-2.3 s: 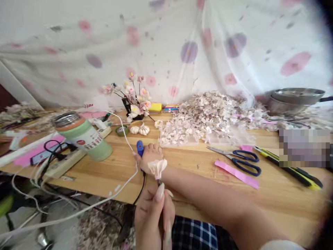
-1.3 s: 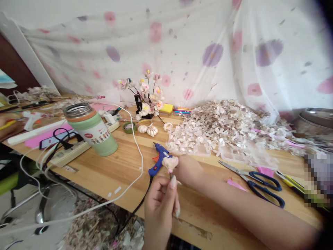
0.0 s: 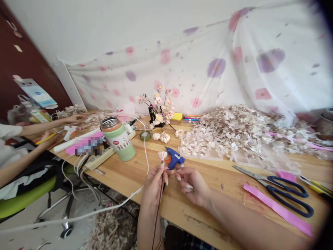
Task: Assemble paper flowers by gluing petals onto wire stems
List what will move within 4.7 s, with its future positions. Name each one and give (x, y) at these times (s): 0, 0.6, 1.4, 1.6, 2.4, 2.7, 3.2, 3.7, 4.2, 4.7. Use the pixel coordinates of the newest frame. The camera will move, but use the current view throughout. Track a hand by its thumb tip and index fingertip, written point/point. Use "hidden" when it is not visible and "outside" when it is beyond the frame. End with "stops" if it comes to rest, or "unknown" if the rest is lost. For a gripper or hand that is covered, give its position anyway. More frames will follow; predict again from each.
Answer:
pale paper flower on a wire stem: (163, 156) (149, 157) (131, 160) (128, 160) (138, 161) (197, 167) (221, 177) stops
blue hot glue gun: (174, 158) (174, 158) (166, 152) (158, 154) (158, 157) stops
left hand: (166, 165)/(166, 169) (155, 166)/(154, 171) (138, 168)/(138, 172) (135, 169)/(136, 174) (144, 172)/(145, 175) (201, 180)/(201, 192) (226, 186)/(222, 198) stops
right hand: (178, 173)/(179, 172) (183, 165)/(177, 163) (163, 167)/(163, 166) (158, 170)/(160, 170) (175, 177)/(166, 176) (216, 146)/(210, 148) (197, 143)/(196, 144) (197, 143)/(195, 141) (195, 139)/(195, 138) (195, 143)/(195, 140)

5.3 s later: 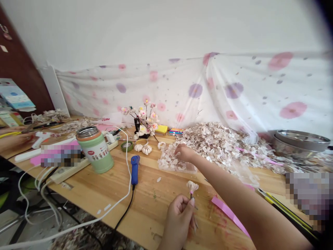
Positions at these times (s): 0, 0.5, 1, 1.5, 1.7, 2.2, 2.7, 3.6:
pale paper flower on a wire stem: (193, 187) (192, 181) (167, 163) (163, 162) (161, 162) (161, 162) (162, 162) (159, 152)
left hand: (196, 195)/(192, 208) (196, 190)/(191, 202) (172, 171)/(168, 181) (167, 170)/(165, 179) (166, 169)/(164, 178) (165, 170)/(163, 179) (167, 170)/(164, 180) (166, 158)/(165, 170)

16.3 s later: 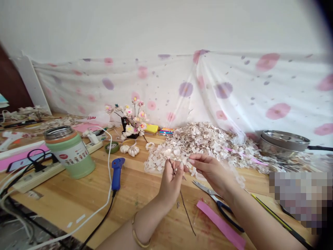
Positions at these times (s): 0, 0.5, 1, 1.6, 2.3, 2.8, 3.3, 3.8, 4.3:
pale paper flower on a wire stem: (168, 155) (168, 156) (174, 156) (191, 164) (192, 166) (192, 170) (193, 170) (194, 172) (195, 186)
small pale petal: (186, 160) (184, 167) (190, 166) (199, 182) (199, 161) (194, 168) (195, 168) (194, 161) (193, 165)
left hand: (181, 163)/(176, 170) (184, 166)/(176, 172) (188, 170)/(180, 173) (198, 188)/(191, 188) (193, 175)/(193, 190) (194, 177)/(195, 193) (197, 179)/(198, 196) (198, 183)/(200, 200) (196, 204)/(207, 221)
right hand: (189, 161)/(189, 160) (187, 164)/(188, 164) (195, 166)/(192, 163) (204, 190)/(198, 183) (200, 158)/(201, 162) (193, 165)/(193, 169) (194, 166)/(194, 167) (198, 179)/(196, 160) (199, 198)/(195, 166)

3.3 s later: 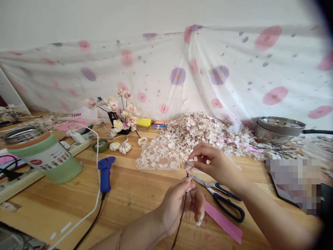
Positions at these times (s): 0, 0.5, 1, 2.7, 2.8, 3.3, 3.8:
pale paper flower on a wire stem: (187, 166) (188, 169) (189, 184) hidden (176, 200) (189, 174) (192, 175)
small pale petal: (189, 165) (187, 157) (186, 163) (194, 169) (193, 167) hidden hidden
left hand: (191, 177)/(193, 195) (192, 182)/(196, 200) (190, 205)/(203, 222) unknown
right hand: (188, 162)/(189, 163) (192, 177)/(189, 156) (193, 202)/(187, 165) (199, 172)/(200, 177) (202, 170)/(199, 175) (190, 202)/(173, 183) (184, 194)/(184, 204)

